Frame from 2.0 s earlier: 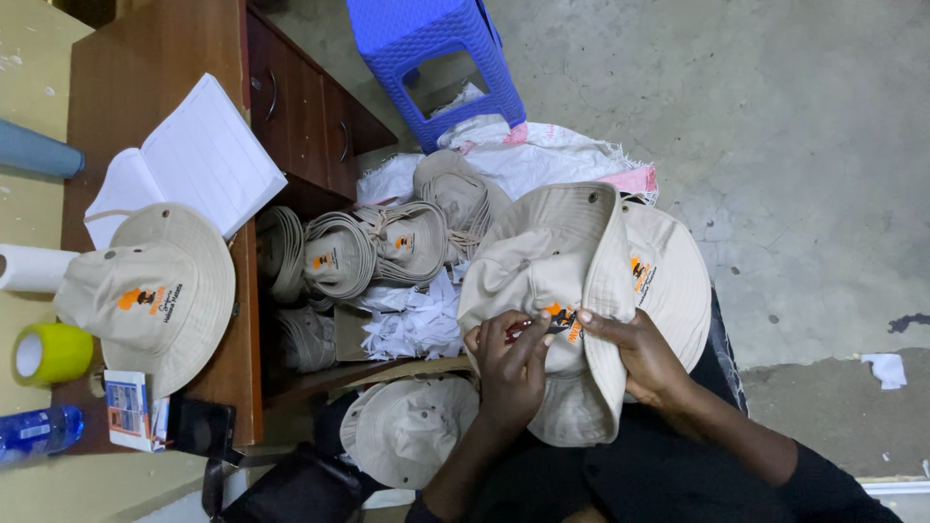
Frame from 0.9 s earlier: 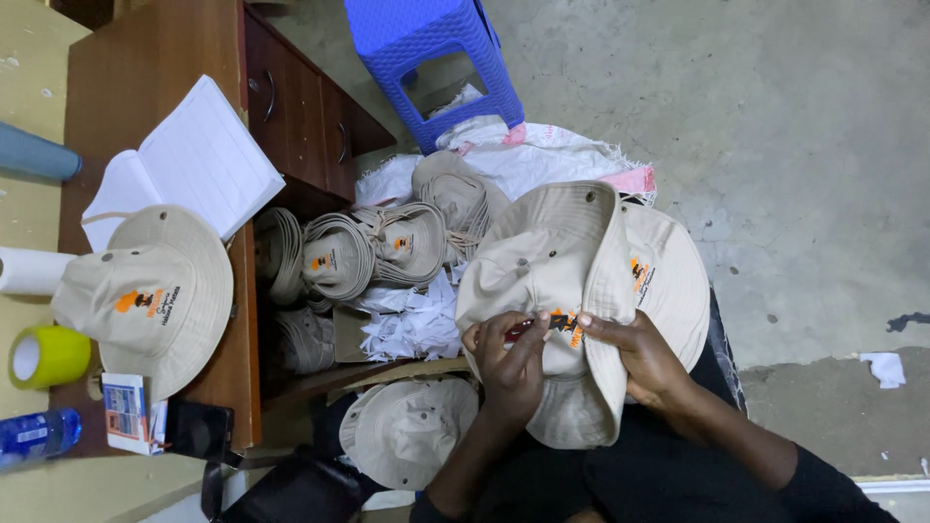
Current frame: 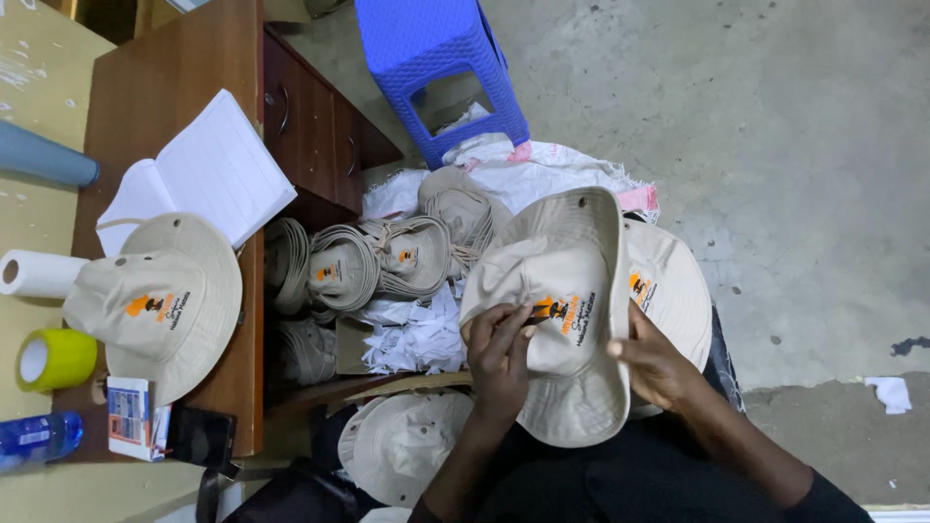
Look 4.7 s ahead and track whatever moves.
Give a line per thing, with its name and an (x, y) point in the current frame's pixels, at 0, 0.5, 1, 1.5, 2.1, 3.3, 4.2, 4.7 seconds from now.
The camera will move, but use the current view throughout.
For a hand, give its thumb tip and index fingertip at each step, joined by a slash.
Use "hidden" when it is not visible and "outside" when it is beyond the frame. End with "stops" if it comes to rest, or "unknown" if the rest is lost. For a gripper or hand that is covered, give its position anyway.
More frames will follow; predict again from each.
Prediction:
small thread snips: (529, 320) (554, 417) (560, 362) (500, 316) (562, 314) stops
left hand: (525, 323)/(528, 300) (589, 417)/(597, 414) (539, 330)/(579, 298) (540, 324)/(499, 263) (567, 326)/(574, 292) (559, 318)/(562, 311) (563, 317)/(568, 301) (558, 315)/(566, 303)
right hand: (599, 341)/(583, 300) (601, 352)/(586, 326) (607, 341)/(588, 308) (591, 347)/(571, 315) (597, 314)/(585, 313) (586, 300)/(574, 312) (584, 308)/(571, 310) (582, 308)/(574, 310)

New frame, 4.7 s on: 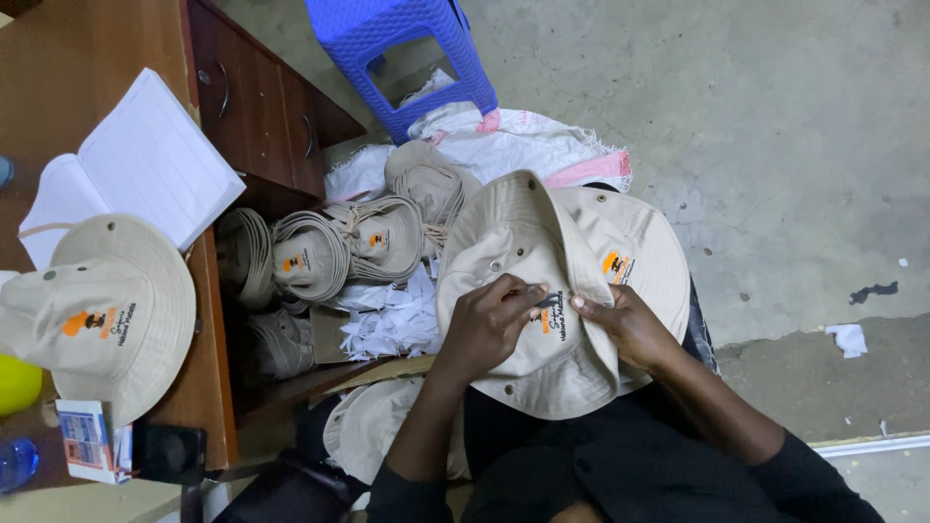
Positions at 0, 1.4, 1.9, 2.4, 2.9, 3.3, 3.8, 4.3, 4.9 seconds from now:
small thread snips: (536, 304) (537, 305) (537, 306) (539, 302) (540, 303) (540, 300) (539, 314) (549, 328) (550, 328)
left hand: (538, 308)/(545, 294) (537, 311)/(545, 296) (541, 312)/(547, 296) (540, 313)/(546, 299) (537, 306)/(548, 299) (542, 310)/(544, 300) (548, 318)/(550, 304) (553, 334)/(554, 318) (552, 333)/(557, 318)

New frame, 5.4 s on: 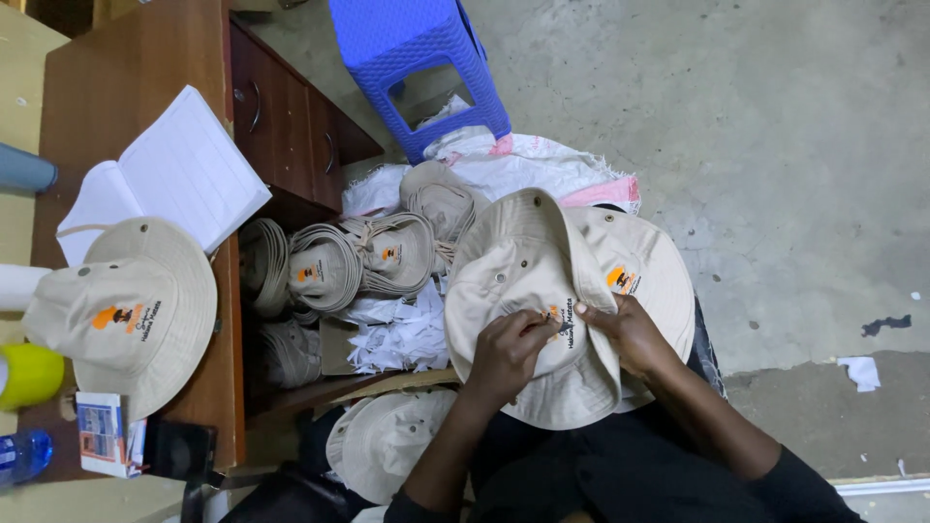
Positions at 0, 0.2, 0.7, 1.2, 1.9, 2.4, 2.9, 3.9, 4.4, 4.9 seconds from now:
beige bucket hat with orange logo: (536, 307) (536, 308) (533, 310) (533, 239) (551, 244) (553, 249) (556, 256) stops
small thread snips: (552, 330) (551, 332) (548, 329) (428, 373) (531, 305) (426, 293) hidden hidden hidden (525, 320)
white piece of embroidery backing: hidden hidden hidden hidden (566, 275) (559, 277) (561, 294) (559, 281) (560, 275) (557, 274)
left hand: (548, 332)/(557, 327) (547, 334)/(556, 325) (543, 334)/(556, 327) (440, 350)/(457, 321) (539, 302)/(538, 285) (460, 295)/(459, 301) (498, 345)/(511, 333) (543, 330)/(544, 333) (546, 316)/(543, 319) (544, 313)/(540, 320)
right hand: (563, 305)/(557, 304) (560, 309)/(553, 307) (561, 309)/(553, 309) (583, 262)/(578, 249) (560, 350)/(545, 324) (548, 364)/(556, 314) (565, 355)/(562, 349) (570, 320)/(568, 319) (561, 321)/(563, 312) (554, 326)/(552, 315)

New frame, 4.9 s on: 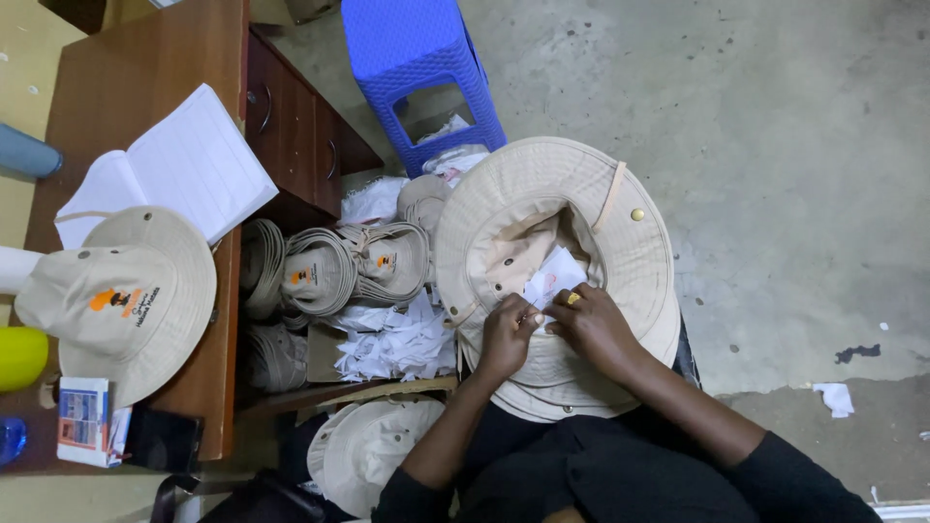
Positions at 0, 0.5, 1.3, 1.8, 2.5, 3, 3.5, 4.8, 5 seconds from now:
beige bucket hat with orange logo: (555, 261) (577, 262) (589, 273) (622, 262) (627, 258) (603, 268) (623, 267) (612, 278) (617, 279)
small thread snips: (523, 321) (504, 336) (480, 275) (517, 293) (504, 289) (525, 307) (373, 322) (523, 331) (521, 327)
white piece of embroidery backing: (555, 278) (541, 271) (533, 277) (560, 280) (548, 276) (559, 292) (387, 299) hidden hidden
left hand: (542, 315)/(537, 321) (531, 320)/(519, 306) (517, 288)/(512, 280) (548, 283)/(531, 293) (540, 284)/(519, 310) (576, 321)/(566, 317) (389, 311)/(390, 325) (548, 317)/(538, 323) (539, 310)/(535, 308)
right hand: (551, 328)/(550, 317) (546, 315)/(546, 305) (548, 303)/(572, 249) (554, 277)/(601, 262) (549, 293)/(599, 231) (566, 287)/(590, 257) (572, 292)/(621, 245) (580, 271)/(584, 296) (585, 272)/(583, 292)

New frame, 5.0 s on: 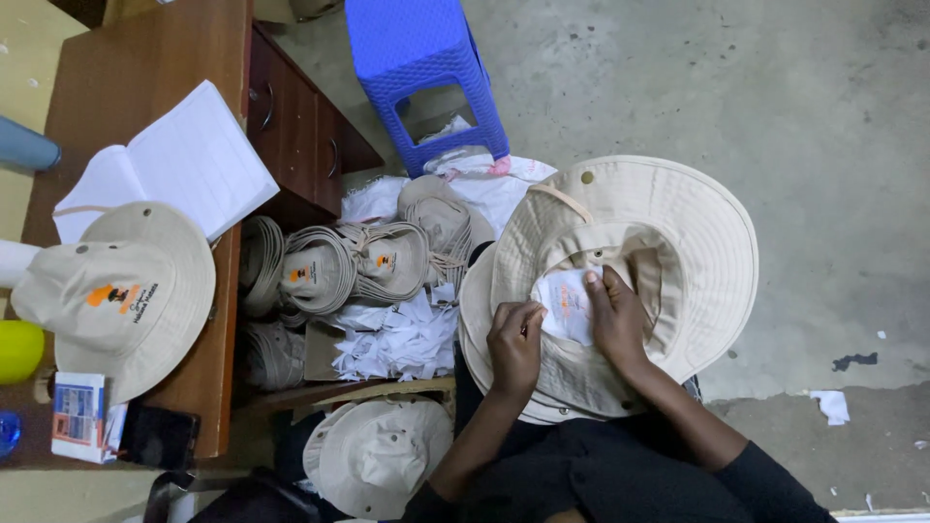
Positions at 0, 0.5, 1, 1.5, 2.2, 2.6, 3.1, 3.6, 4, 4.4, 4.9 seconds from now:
beige bucket hat with orange logo: (622, 282) (625, 284) (622, 298) (618, 299) stops
small thread snips: (525, 328) (515, 289) (519, 301) (527, 301) (528, 295) (517, 290) (506, 296) (423, 304) (535, 326) (546, 332) (529, 317)
thin white strip of backing: hidden hidden (551, 295) (557, 286) (548, 286) (559, 289) (538, 298) (476, 290) hidden hidden hidden
left hand: (543, 312)/(539, 309) (547, 295)/(542, 293) (541, 303)/(537, 303) (545, 293)/(544, 296) (546, 303)/(538, 292) (543, 289)/(541, 292) (537, 296)/(536, 297) (461, 294)/(459, 301) (563, 314)/(557, 315) (543, 329)/(553, 323) (547, 305)/(536, 297)
right hand: (590, 274)/(587, 294) (579, 280)/(595, 265) (547, 300)/(550, 291) (550, 292)/(555, 287) (550, 289)/(547, 281) (551, 292)/(551, 280) (541, 302)/(543, 290) (551, 295)/(547, 283) (548, 289)/(547, 280) stops

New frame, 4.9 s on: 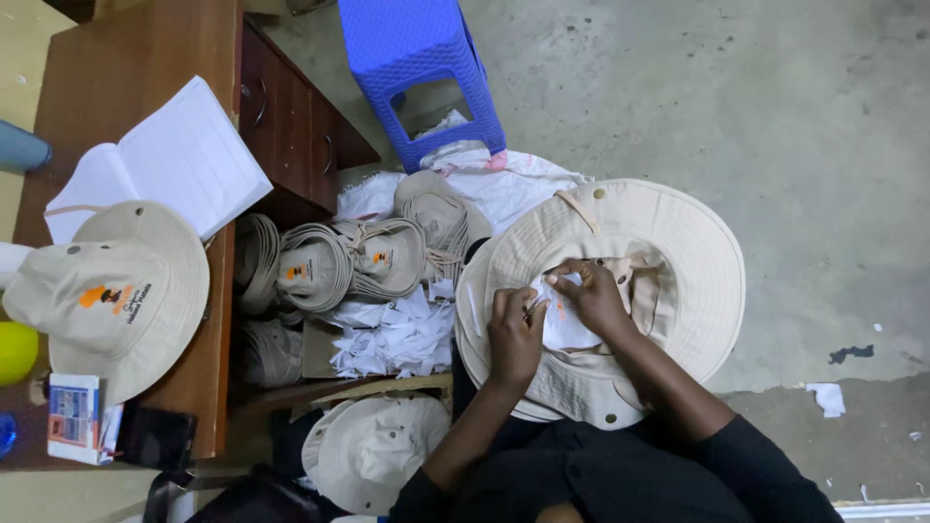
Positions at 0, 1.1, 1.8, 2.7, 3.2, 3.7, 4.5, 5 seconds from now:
small thread snips: (527, 314) (511, 294) (538, 309) hidden hidden hidden (523, 308) (495, 320)
left hand: (545, 302)/(534, 293) (542, 305)/(536, 300) (548, 310)/(546, 308) (537, 311)/(537, 304) (486, 341)/(483, 340) (533, 303)/(534, 286) (545, 306)/(538, 314) (530, 326)/(527, 328)
right hand: (549, 281)/(549, 282) (549, 298)/(547, 290) (545, 295)/(542, 292) (543, 292)/(541, 288) (552, 272)/(554, 268) (563, 299)/(560, 293) (550, 317)/(550, 304) (549, 319)/(548, 316)

